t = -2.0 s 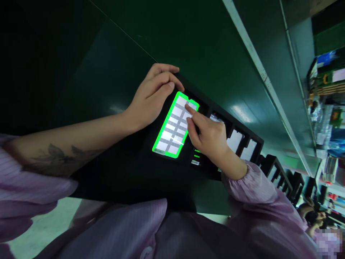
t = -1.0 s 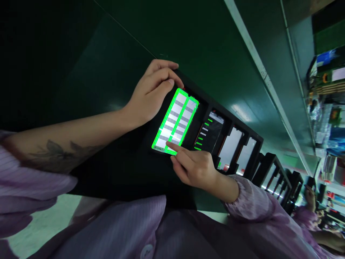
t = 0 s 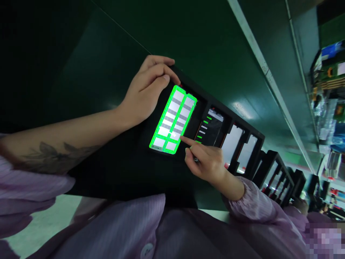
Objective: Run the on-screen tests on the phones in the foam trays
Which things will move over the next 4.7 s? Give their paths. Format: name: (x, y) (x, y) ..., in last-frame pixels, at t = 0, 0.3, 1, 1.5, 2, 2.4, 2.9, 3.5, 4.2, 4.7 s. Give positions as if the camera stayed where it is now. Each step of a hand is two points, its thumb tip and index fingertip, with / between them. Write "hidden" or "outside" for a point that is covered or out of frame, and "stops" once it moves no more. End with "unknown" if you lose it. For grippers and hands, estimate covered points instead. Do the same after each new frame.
right hand: (186, 147)/(187, 159) (175, 143)/(175, 146) (186, 134)/(183, 139) (189, 125)/(182, 130) (174, 110)/(171, 114) (195, 114)/(185, 109) (191, 129)/(186, 138) (188, 109)/(181, 113) (196, 115)/(185, 118) (180, 138)/(178, 147)

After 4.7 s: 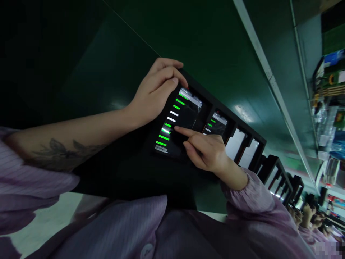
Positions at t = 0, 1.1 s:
left hand: (173, 79)/(185, 87) (166, 80)/(181, 85)
right hand: (185, 140)/(183, 149) (214, 160)/(209, 170)

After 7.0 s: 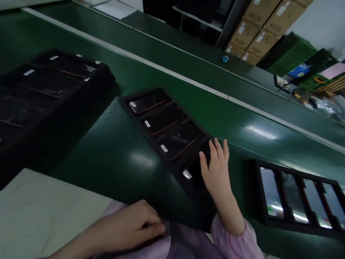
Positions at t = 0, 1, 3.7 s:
black foam tray of four phones: (171, 135) (196, 158) (194, 156)
left hand: (156, 195)/(154, 206) (163, 141)/(149, 122) (140, 129)/(134, 116)
right hand: (193, 153)/(197, 138) (183, 164)/(184, 164) (242, 169)/(243, 172)

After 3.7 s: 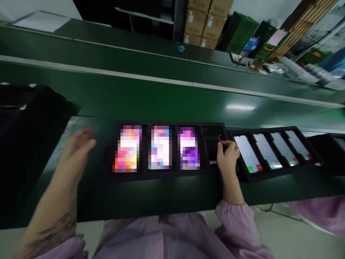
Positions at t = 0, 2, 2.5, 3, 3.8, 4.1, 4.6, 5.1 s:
left hand: (102, 139)/(95, 128) (123, 157)/(112, 130) (125, 168)/(115, 137) (122, 174)/(113, 134) (126, 168)/(115, 132) (121, 173)/(113, 134) (125, 167)/(114, 133) (123, 151)/(107, 128)
right hand: (217, 143)/(218, 144) (165, 164)/(162, 169) (172, 156)/(172, 164) (172, 154)/(175, 164) (160, 165)/(168, 175) (163, 160)/(165, 169) (164, 157)/(170, 165) (156, 160)/(161, 165)

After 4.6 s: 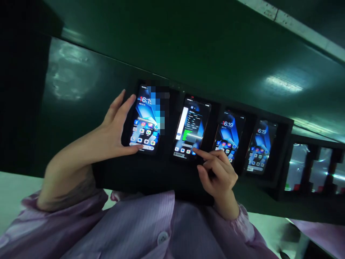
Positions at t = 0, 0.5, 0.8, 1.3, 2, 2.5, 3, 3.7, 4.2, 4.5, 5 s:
left hand: (142, 151)/(128, 94) (140, 131)/(117, 82) (152, 132)/(130, 85) (154, 134)/(135, 88) (158, 125)/(131, 78) (150, 123)/(123, 78) (136, 102)/(122, 83) (140, 123)/(124, 82) (145, 145)/(116, 91) (146, 135)/(120, 88) (150, 133)/(120, 88)
right hand: (197, 160)/(203, 176) (183, 155)/(189, 165) (197, 150)/(198, 162) (195, 150)/(196, 161) (180, 156)/(183, 160) (227, 174)/(222, 181) (231, 167)/(221, 168) (238, 170)/(229, 175) (227, 166)/(224, 172) stops

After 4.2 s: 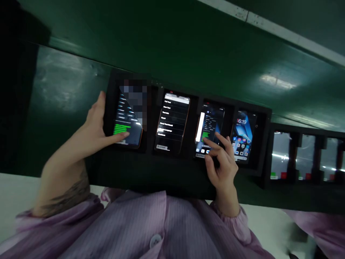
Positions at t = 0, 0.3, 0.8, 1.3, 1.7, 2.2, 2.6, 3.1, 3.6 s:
left hand: (128, 138)/(100, 90) (128, 128)/(104, 86) (130, 125)/(103, 87) (128, 116)/(110, 89) (127, 114)/(111, 86) (125, 111)/(108, 84) (123, 113)/(110, 85) (120, 111)/(113, 85) (117, 111)/(110, 88)
right hand: (206, 153)/(205, 159) (207, 153)/(205, 160) (207, 153)/(206, 159) (207, 152)/(207, 160) (206, 151)/(207, 159) (205, 151)/(207, 159) (207, 148)/(209, 156) stops

